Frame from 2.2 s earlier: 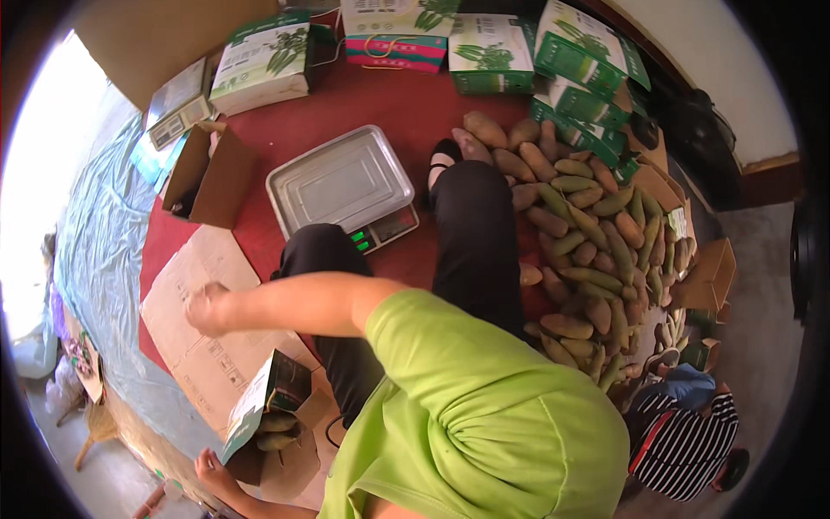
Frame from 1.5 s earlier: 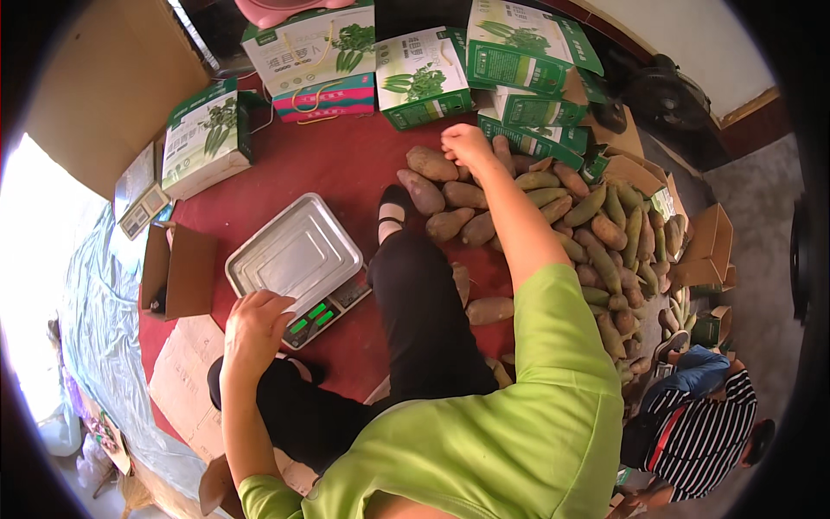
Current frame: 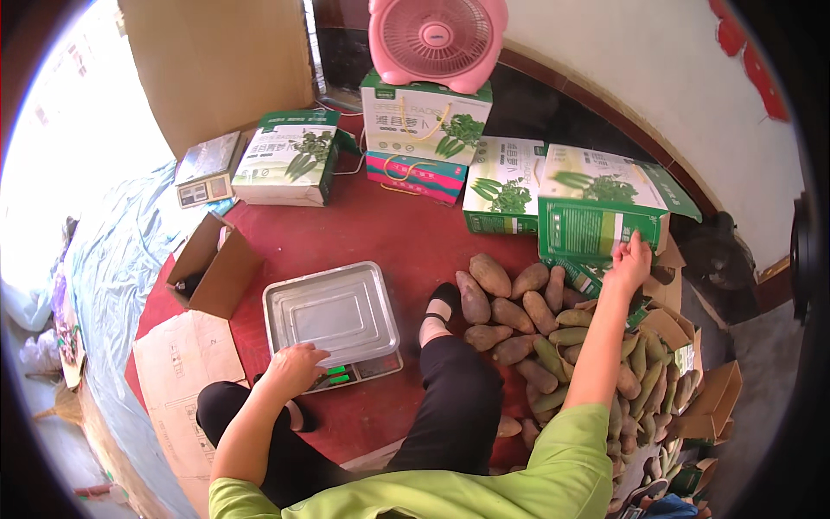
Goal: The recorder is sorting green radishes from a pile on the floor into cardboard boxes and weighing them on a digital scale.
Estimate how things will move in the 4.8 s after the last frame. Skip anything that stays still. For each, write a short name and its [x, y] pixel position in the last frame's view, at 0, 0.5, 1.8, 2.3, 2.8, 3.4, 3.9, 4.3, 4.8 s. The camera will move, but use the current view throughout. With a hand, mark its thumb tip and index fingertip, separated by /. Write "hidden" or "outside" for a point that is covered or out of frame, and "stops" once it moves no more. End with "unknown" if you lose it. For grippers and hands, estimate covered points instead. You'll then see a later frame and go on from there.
green and white cardboard gift box: [599, 205] [474, 220] [304, 307] [318, 310] [307, 306] [314, 301] [309, 301] [311, 305] [311, 309]
stout brownish radish: hidden hidden hidden hidden hidden [489, 408] [476, 424] [507, 377] [362, 301]
left hand: [323, 372]/[326, 357] [304, 362]/[305, 345] [246, 343]/[247, 343] [257, 356]/[260, 351] [256, 353]/[265, 340] [252, 350]/[263, 336] [254, 358]/[267, 341] [259, 360]/[270, 347] [258, 362]/[269, 349]
right hand: [636, 233]/[637, 243] [548, 238]/[552, 210] [402, 283]/[398, 274] [407, 286]/[403, 273] [477, 285]/[472, 277] [486, 420]/[498, 402] [485, 409]/[491, 398] [511, 378]/[526, 368] [389, 296]/[383, 255]

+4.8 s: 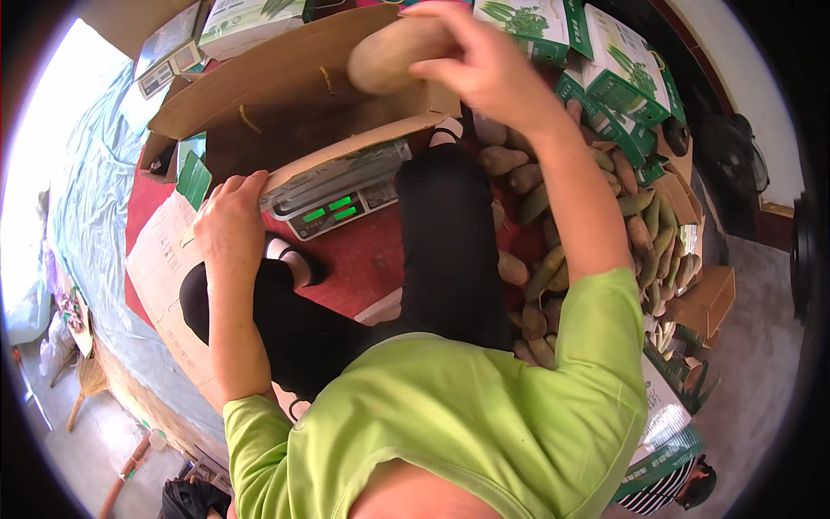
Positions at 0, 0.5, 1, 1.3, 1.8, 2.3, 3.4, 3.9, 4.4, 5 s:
stout brownish radish: [396, 54] hidden hidden hidden hidden [328, 128] stops
thick dark green radish: hidden hidden hidden hidden [493, 257] [551, 140] [376, 100] stops
long green radish: [581, 253] [581, 253] [581, 253] [581, 253] [581, 253] [581, 253] [581, 253] [581, 253] [575, 251] [555, 209]
left hand: [249, 196]/[261, 177] [244, 191]/[255, 173] [239, 186]/[248, 171] [237, 184]/[245, 169] [243, 192]/[255, 173] [249, 202]/[262, 180] [244, 185]/[254, 167] [232, 185]/[242, 168] [240, 184]/[248, 166] [249, 194]/[260, 174]
right hand: [419, 67]/[411, 20] [360, 100]/[340, 88] [510, 210]/[513, 197] [475, 270]/[484, 244] [471, 257]/[487, 241] [564, 150]/[590, 125] [526, 184]/[530, 177] [569, 251]/[583, 241] [575, 239]/[597, 231] [570, 217]/[590, 202]

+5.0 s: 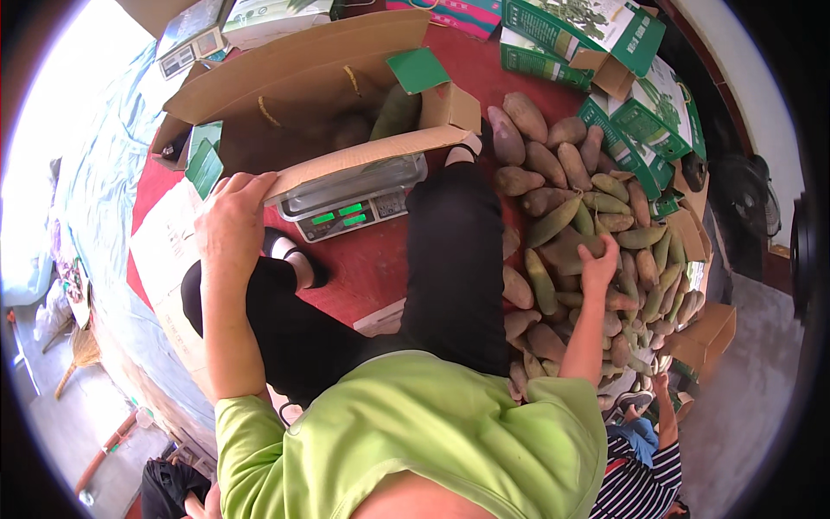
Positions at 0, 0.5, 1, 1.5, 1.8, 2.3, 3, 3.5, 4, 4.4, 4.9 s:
green and white cardboard gift box: [324, 114] [309, 116] [314, 104] [328, 118] [333, 116] [329, 114] [316, 116] [308, 120] [327, 98] [323, 114] [335, 110]
long green radish: [571, 249] [457, 71] hidden hidden hidden hidden hidden hidden hidden hidden hidden
green radish with yellowish tip: [539, 282] [539, 282] [539, 282] [539, 282] [539, 282] [538, 271] [549, 246] [478, 60] [344, 119] [311, 139] [311, 139]
right hand: [581, 246]/[603, 233] [493, 82]/[510, 19] [274, 154]/[264, 131] [554, 136]/[553, 119] [549, 251]/[555, 243] [532, 301]/[554, 289] [562, 253]/[581, 239] [543, 76]/[566, 21] [263, 159]/[265, 130] [458, 102]/[458, 84] [571, 219]/[580, 216]

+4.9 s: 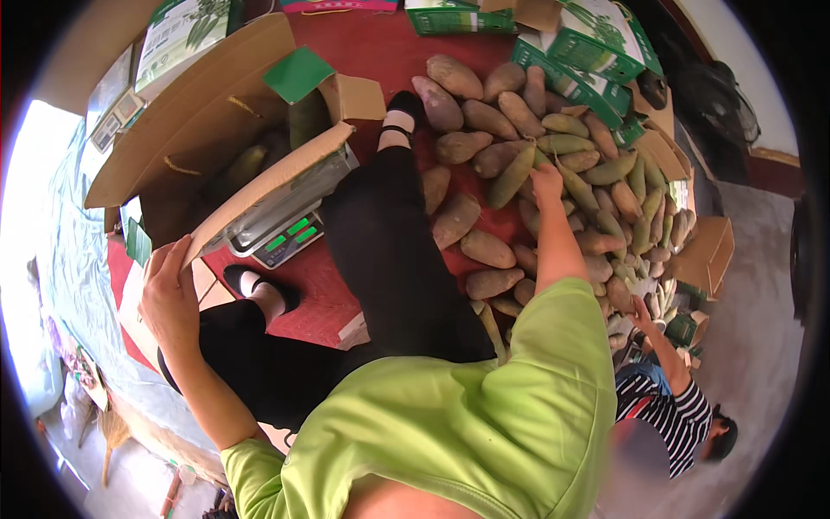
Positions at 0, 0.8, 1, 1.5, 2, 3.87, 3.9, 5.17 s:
green and white cardboard gift box: [231, 149] [227, 160] [219, 163] [206, 167] [202, 177] [238, 180] [235, 183] [213, 177]
tapered green radish: [511, 175] [493, 178] [479, 180] [481, 196] [201, 171] hidden hidden hidden
reddish brown radish: [599, 241] [599, 241] [599, 241] [599, 241] hidden [587, 236] [587, 235] [230, 158]
left hand: [182, 259]/[186, 236] [189, 273]/[185, 243] [193, 272]/[188, 245] [195, 262]/[194, 242] [193, 256]/[194, 237] [181, 245]/[181, 233] stops
right hand: [529, 170]/[538, 163] [514, 152]/[522, 145] [507, 153]/[510, 152] [535, 170]/[528, 170] [549, 0]/outside [602, 232]/[610, 223] [602, 233]/[609, 223] [262, 98]/[262, 71]

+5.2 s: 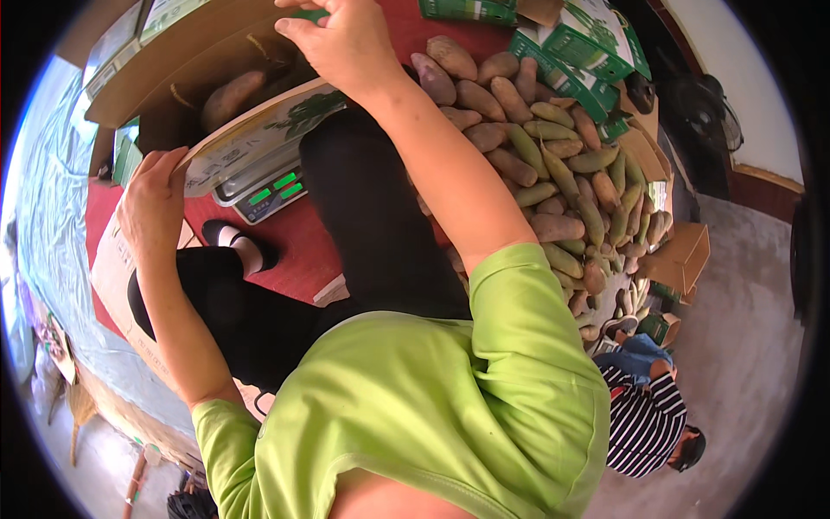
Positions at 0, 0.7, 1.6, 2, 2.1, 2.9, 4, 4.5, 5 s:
green and white cardboard gift box: [223, 97] [235, 91] [242, 114] [236, 120] [230, 122] [237, 129] [246, 118] [235, 114] [217, 130]
small green radish: [534, 193] [534, 193] [539, 194] [523, 190] [518, 180] [300, 42] hidden hidden hidden
oblong brown radish: [512, 166] [512, 166] [512, 166] hidden hidden hidden [482, 177] [480, 173] [479, 31]
left hand: [177, 163]/[181, 148] [168, 161]/[170, 150] [177, 157]/[178, 143] [185, 151]/[178, 137] [187, 149]/[176, 133] [180, 151]/[173, 132] [168, 154]/[156, 132] [171, 156]/[161, 138] [181, 154]/[175, 141]
right hand: [298, 19]/outside [519, 190]/[524, 196] [543, 190]/[532, 194] [527, 198]/[515, 200] [521, 192]/[512, 193] [369, 2]/outside [483, 193]/[498, 174] [477, 195]/[497, 176] [474, 69]/[496, 34]

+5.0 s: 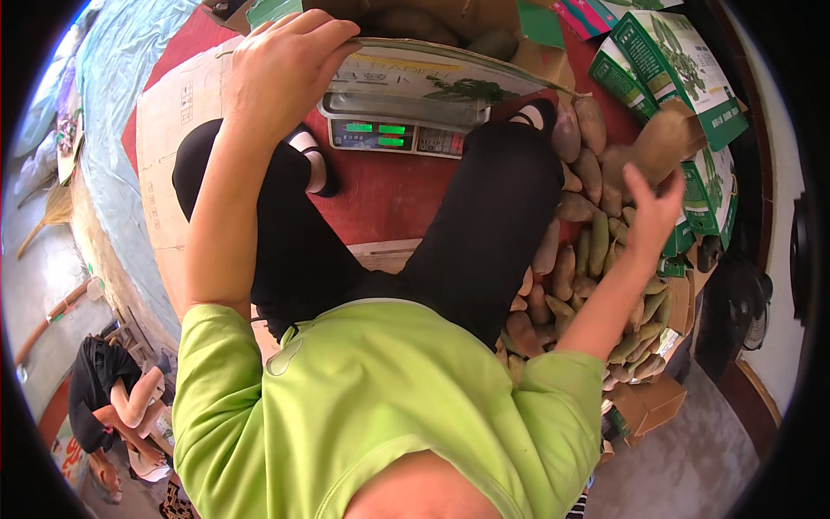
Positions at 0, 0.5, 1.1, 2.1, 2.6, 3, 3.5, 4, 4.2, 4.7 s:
green and white cardboard gift box: [415, 49] [404, 64] [413, 53] [417, 34] [414, 22] [394, 15] [208, 12] [158, 185] [184, 232] [222, 275]
oblong brown radish: [658, 145] hidden hidden [425, 26] stops
left hand: [361, 42]/[362, 25] [361, 45]/[355, 34] [344, 27]/[345, 2] outside/[277, 10] outside/[292, 8] [214, 5]/[249, 11] [83, 127]/[106, 114] [96, 251]/[116, 236] [122, 277]/[142, 267] [154, 309]/[167, 303]
right hand: [634, 170]/[663, 154] outside [608, 57]/[615, 45] [578, 48]/[566, 46] [555, 53]/[540, 51] [548, 26]/[529, 22] outside [183, 125]/[179, 121] [204, 205]/[201, 199] [209, 239]/[202, 228]

